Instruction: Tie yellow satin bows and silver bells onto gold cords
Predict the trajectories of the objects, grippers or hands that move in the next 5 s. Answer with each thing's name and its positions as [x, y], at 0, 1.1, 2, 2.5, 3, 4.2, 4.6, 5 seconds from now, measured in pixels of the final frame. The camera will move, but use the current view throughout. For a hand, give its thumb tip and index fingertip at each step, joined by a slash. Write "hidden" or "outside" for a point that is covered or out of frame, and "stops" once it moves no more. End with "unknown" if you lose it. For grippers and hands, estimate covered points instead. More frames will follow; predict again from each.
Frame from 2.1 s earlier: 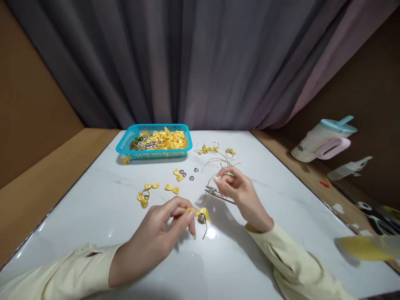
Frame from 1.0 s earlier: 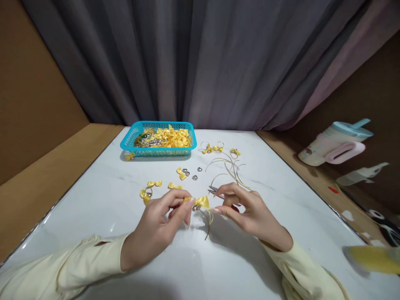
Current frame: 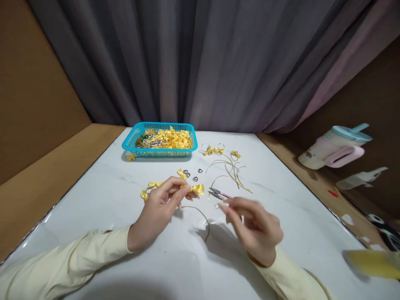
yellow satin bow with silver bell: [194, 191] [194, 201] [192, 201] [196, 210] [197, 213] [195, 208] stops
left hand: [189, 187]/[190, 190] [192, 194]/[189, 198] [190, 194]/[189, 199] [193, 203]/[192, 208] [193, 206]/[193, 213] [189, 206]/[190, 211] [189, 202]/[189, 208] [194, 205]/[192, 213]
right hand: [225, 204]/[228, 204] [191, 207]/[191, 208] [197, 203]/[204, 222] [198, 201]/[205, 217] [198, 208]/[199, 215] [189, 212]/[194, 220] [196, 205]/[195, 214] [195, 203]/[197, 213]

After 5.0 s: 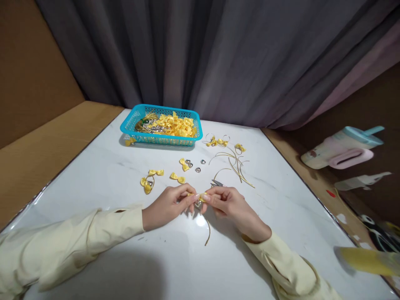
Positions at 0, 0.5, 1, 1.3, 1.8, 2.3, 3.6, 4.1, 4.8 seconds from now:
yellow satin bow with silver bell: [200, 198] [197, 198] [198, 201] [197, 199] [200, 195] [194, 214] [192, 197] [191, 197] [185, 194]
gold cord: [207, 222] [207, 222] [207, 222] [207, 222] [207, 222] [207, 222] [207, 222] [202, 220] [196, 218]
left hand: [199, 196]/[196, 204] [197, 192]/[192, 199] [198, 196]/[192, 204] [194, 187]/[195, 191] [204, 198]/[202, 204] [208, 203]/[201, 215] [194, 186]/[186, 201] [194, 188]/[191, 199] [187, 237]/[210, 230]
right hand: [202, 195]/[202, 205] [208, 195]/[209, 216] [204, 200]/[203, 215] [201, 193]/[210, 210] [199, 205]/[198, 217] [198, 219]/[195, 230] [229, 207]/[231, 217] [183, 227]/[177, 222] [197, 197]/[195, 199]

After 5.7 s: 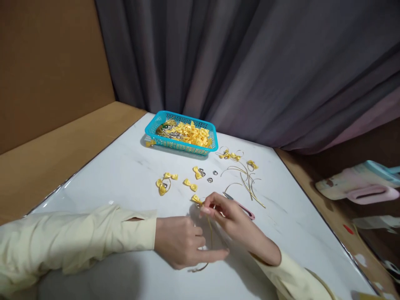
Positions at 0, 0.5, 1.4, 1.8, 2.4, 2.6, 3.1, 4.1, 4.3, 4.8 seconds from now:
gold cord: [211, 240] [214, 231] hidden hidden hidden hidden hidden hidden hidden hidden
gold cord: [251, 193] [251, 190] [252, 186] [223, 222] [212, 215] [214, 213] [216, 204] [215, 225] [214, 226] [214, 229]
left hand: [199, 254]/[224, 251] [206, 255]/[224, 248] [199, 294]/outside [209, 218]/[233, 228] [212, 202]/[209, 210] [211, 199]/[208, 203] [211, 193]/[213, 198] [217, 219]/[208, 225] [218, 226]/[206, 230] [218, 229]/[212, 232]
right hand: [205, 206]/[207, 213] [220, 195]/[222, 191] [243, 183]/[237, 172] [229, 208]/[218, 204] [214, 222]/[215, 229] [220, 219]/[222, 231] [227, 207]/[222, 201] [224, 225]/[225, 232] [223, 225]/[224, 234] [222, 226]/[221, 234]

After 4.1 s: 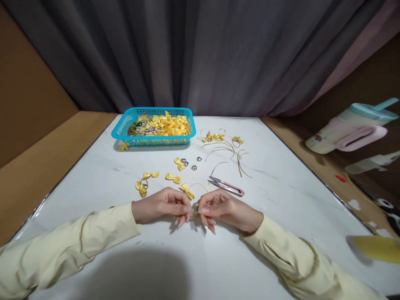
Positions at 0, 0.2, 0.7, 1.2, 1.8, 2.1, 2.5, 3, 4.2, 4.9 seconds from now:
gold cord: [195, 213] [195, 214] [196, 217] [194, 221] [196, 227] [197, 228] [197, 232] [196, 222] stops
left hand: [192, 208]/[187, 215] [195, 214]/[186, 221] [196, 218]/[193, 221] [196, 218]/[190, 226] [194, 227]/[189, 231] [195, 228]/[190, 230] [194, 231]/[192, 237] [196, 222]/[192, 230] [196, 219]/[186, 228] [192, 227]/[187, 237]
right hand: [201, 212]/[204, 218] [199, 213]/[204, 220] [199, 213]/[201, 221] [193, 223]/[197, 233] [197, 223]/[197, 238] [197, 230]/[202, 236] [197, 236]/[201, 237] [195, 222]/[199, 231] [203, 225]/[198, 223] [199, 230]/[192, 230]

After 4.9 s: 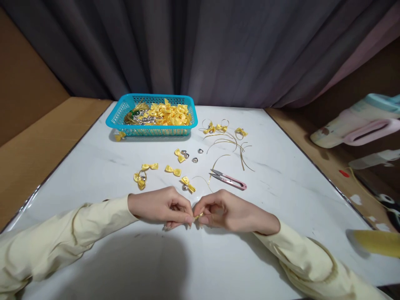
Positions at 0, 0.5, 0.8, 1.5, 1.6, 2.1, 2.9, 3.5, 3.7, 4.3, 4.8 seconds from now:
left hand: [193, 221]/[188, 230] [193, 223]/[187, 230] [194, 221]/[183, 227] [194, 217]/[190, 222] [192, 220]/[193, 221] [196, 218]/[190, 222] [195, 212]/[192, 222] stops
right hand: [201, 225]/[193, 224] [200, 225]/[194, 224] [196, 227]/[193, 225] [200, 213]/[194, 222] [201, 213]/[195, 222] [201, 213]/[197, 221] [202, 212]/[196, 219] [199, 214]/[196, 217] [199, 214]/[196, 213] [204, 211]/[198, 216] [202, 205]/[197, 213]

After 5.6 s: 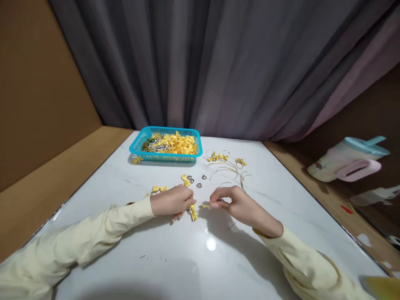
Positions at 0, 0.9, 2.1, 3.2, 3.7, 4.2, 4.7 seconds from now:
yellow satin bow with silver bell: [192, 210] [213, 183] [213, 194] [213, 192] [215, 196] [214, 195] [217, 197]
gold cord: [205, 206] [221, 188] [219, 197] [218, 203] [218, 203] [220, 202] [222, 204]
left hand: [198, 200]/[188, 210] [205, 180]/[207, 186] [221, 204]/[206, 206] [211, 193]/[207, 205] [214, 195]/[208, 210] [216, 201]/[215, 204] [210, 195]/[213, 206]
right hand: [210, 203]/[210, 209] [220, 183]/[219, 190] [225, 193]/[221, 200] [229, 197]/[223, 202] [234, 202]/[225, 204] [236, 206]/[226, 206] [234, 204]/[229, 206]

